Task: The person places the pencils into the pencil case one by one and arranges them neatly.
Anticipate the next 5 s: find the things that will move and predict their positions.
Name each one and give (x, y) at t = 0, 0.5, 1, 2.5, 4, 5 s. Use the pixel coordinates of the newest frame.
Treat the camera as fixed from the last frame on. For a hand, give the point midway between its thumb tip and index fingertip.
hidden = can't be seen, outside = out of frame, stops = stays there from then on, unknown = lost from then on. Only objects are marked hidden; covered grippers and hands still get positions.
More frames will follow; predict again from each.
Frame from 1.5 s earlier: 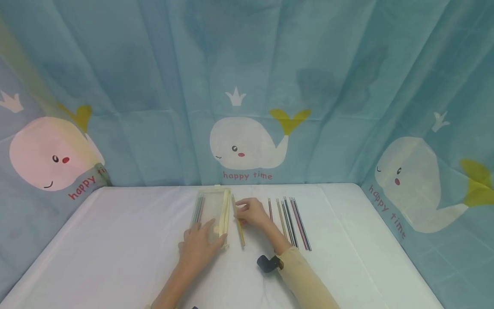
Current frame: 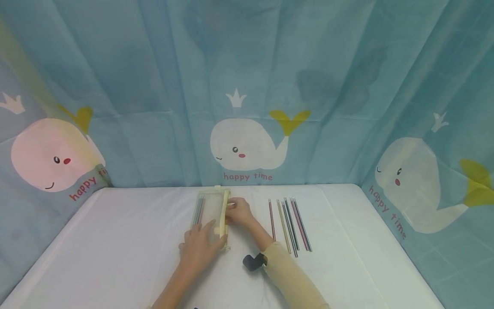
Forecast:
right hand: (218, 209) (217, 210) (225, 210) (257, 205) (261, 217) (264, 214)

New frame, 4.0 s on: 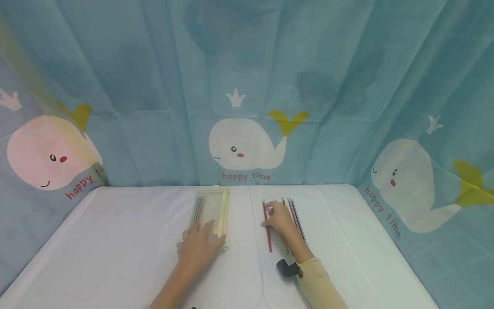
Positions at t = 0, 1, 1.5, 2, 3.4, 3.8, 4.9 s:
red striped pencil: (267, 226) (268, 224) (267, 221) (265, 219) (248, 223) (244, 223) (234, 222)
right hand: (259, 216) (262, 214) (261, 212) (259, 209) (240, 214) (236, 213) (225, 214)

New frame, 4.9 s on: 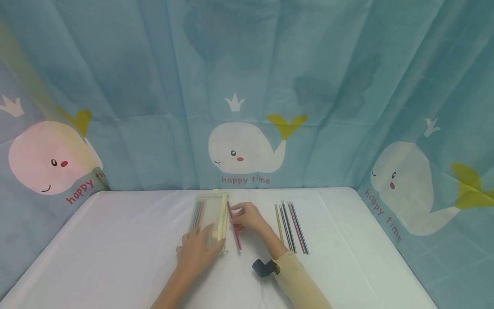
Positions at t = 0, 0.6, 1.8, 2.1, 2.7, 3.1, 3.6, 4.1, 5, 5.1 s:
right hand: (225, 217) (220, 216) (215, 216) (216, 215) (228, 214) (239, 213) (250, 209) (263, 206) (270, 212) (269, 213)

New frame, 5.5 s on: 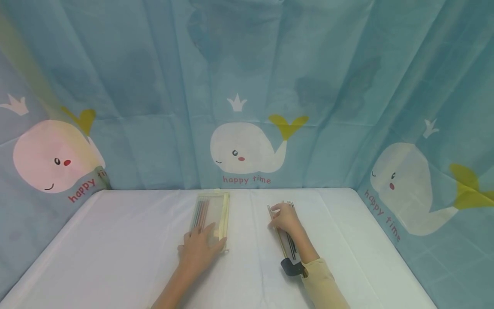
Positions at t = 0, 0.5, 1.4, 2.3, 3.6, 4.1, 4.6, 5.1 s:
yellow striped pencil: (277, 232) (274, 233) (274, 230) (268, 225) (254, 228) (244, 228) (236, 228) (230, 228)
right hand: (266, 219) (265, 222) (265, 220) (261, 215) (245, 218) (234, 217) (227, 216) (222, 213)

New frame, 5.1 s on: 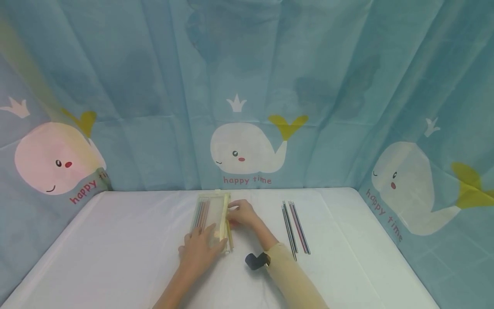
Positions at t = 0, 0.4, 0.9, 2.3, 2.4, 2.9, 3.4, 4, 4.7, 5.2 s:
right hand: (222, 214) (218, 213) (217, 215) (246, 211) (248, 211) (260, 211) (270, 208) (278, 210) (274, 214) (271, 220)

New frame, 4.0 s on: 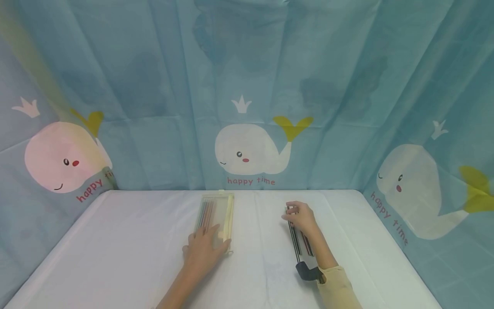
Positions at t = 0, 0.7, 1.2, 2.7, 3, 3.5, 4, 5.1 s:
black striped pencil: (293, 234) (287, 236) (286, 238) (284, 238) (282, 237) (280, 236) (276, 234) (262, 233)
right hand: (282, 211) (277, 215) (275, 221) (273, 223) (273, 223) (272, 220) (268, 220) (253, 217)

